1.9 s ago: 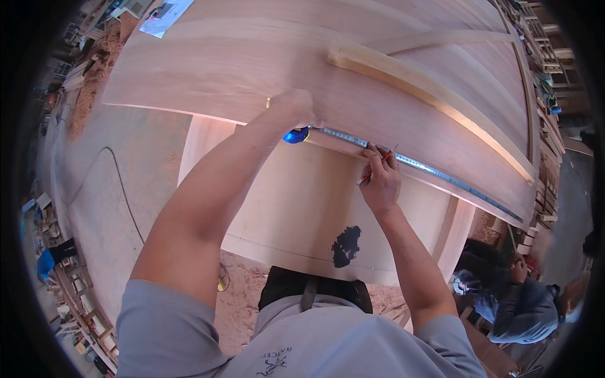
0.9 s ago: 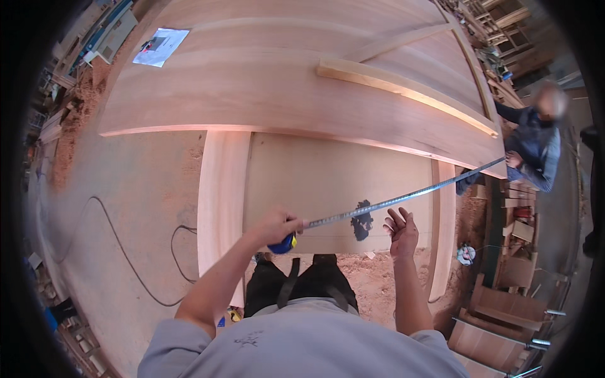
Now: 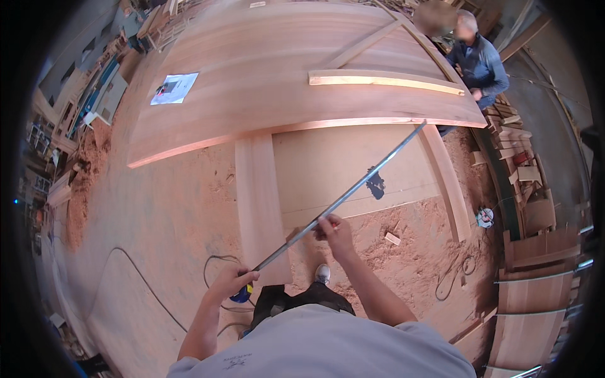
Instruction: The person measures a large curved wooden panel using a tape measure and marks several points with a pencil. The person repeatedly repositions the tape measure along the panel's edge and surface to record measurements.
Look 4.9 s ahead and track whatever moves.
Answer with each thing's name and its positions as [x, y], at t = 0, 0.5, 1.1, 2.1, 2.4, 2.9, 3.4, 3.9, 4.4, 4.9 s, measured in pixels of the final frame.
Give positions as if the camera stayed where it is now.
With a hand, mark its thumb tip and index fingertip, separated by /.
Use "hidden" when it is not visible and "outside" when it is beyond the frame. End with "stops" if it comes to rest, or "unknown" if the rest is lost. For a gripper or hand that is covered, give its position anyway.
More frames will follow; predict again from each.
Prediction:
blue and yellow tape measure: [242, 292] [193, 251] [179, 207] [201, 139] [205, 131] [215, 120] [223, 113] [224, 112] [223, 112] [192, 156]
red and black pencil: hidden hidden hidden hidden hidden [355, 130] [351, 128] [351, 128] [351, 129] [369, 138]
left hand: [256, 275]/[254, 281] [206, 235]/[204, 245] [193, 192]/[191, 202] [203, 156]/[198, 162] [202, 154]/[196, 161] [200, 151]/[194, 158] [203, 148]/[194, 156] [202, 149]/[194, 156] [203, 147]/[195, 154] [210, 145]/[202, 153]
right hand: [321, 217]/[316, 221] [287, 230]/[285, 233] [339, 173]/[337, 176] [350, 122]/[353, 132] [349, 123]/[351, 132] [348, 122]/[350, 129] [345, 120]/[347, 126] [345, 120]/[347, 126] [345, 120]/[348, 127] [366, 135]/[369, 144]

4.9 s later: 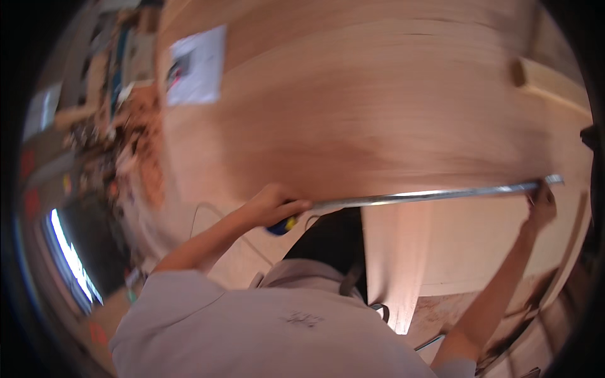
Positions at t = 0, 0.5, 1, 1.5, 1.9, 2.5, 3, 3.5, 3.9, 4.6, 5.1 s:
blue and yellow tape measure: [282, 225] [215, 221] [228, 209] [239, 203] [240, 203] [235, 200] [234, 198] [241, 192] [237, 263] [263, 295] [247, 270]
red and black pencil: [544, 189] [547, 180] [555, 192] [560, 190] [564, 191] [558, 191] [557, 190] [558, 183] hidden hidden hidden
left hand: [309, 206]/[298, 214] [222, 205]/[217, 209] [219, 195]/[210, 199] [221, 191]/[210, 195] [222, 192]/[211, 196] [220, 191]/[210, 195] [222, 191]/[211, 195] [223, 189]/[214, 192] [227, 264]/[223, 262] [268, 289]/[272, 288] [243, 256]/[250, 260]
right hand: [542, 178]/[538, 185] [556, 156]/[551, 162] [565, 166]/[563, 170] [570, 165]/[564, 171] [572, 166]/[566, 172] [568, 165]/[563, 170] [568, 166]/[564, 168] [565, 157]/[560, 165] [566, 182]/[562, 184] [316, 278]/[318, 281] [318, 261]/[319, 259]

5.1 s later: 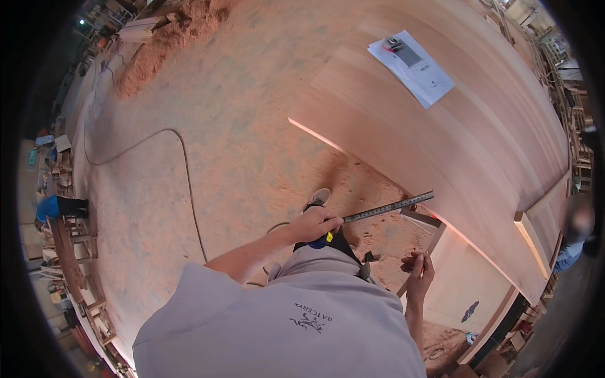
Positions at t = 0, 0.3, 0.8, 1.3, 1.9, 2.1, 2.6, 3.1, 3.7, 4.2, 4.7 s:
blue and yellow tape measure: [320, 239] [291, 204] [270, 166] [270, 129] [272, 120] stops
red and black pencil: hidden [394, 238] [394, 223] [387, 167] [399, 171] [398, 169] [403, 173] [407, 173] [411, 175] stops
left hand: [340, 222]/[335, 230] [307, 184]/[303, 195] [294, 150]/[286, 162] [297, 129]/[283, 132] [304, 119]/[281, 116] [302, 119]/[283, 118] [302, 122]/[282, 119] [303, 120]/[288, 119] stops
right hand: [420, 255]/[413, 255] [387, 223]/[383, 220] [382, 211]/[386, 208] [370, 162]/[374, 164] [383, 160]/[389, 164] [382, 159]/[388, 164] [386, 163]/[393, 168] [390, 163]/[396, 168] [394, 165]/[401, 169] stops

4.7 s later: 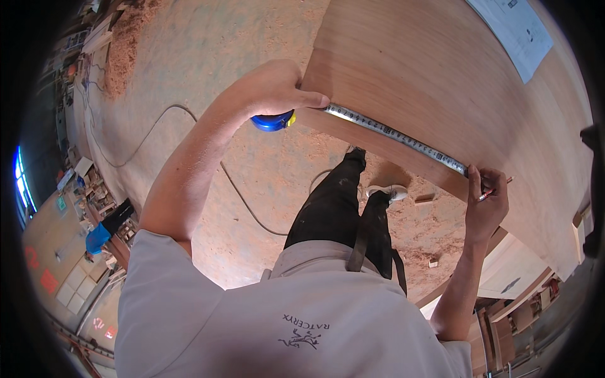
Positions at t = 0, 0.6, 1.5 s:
red and black pencil: [494, 189] [492, 190] [476, 175]
right hand: [474, 167]/[481, 174] [471, 171]/[480, 172] [451, 169]/[457, 165]

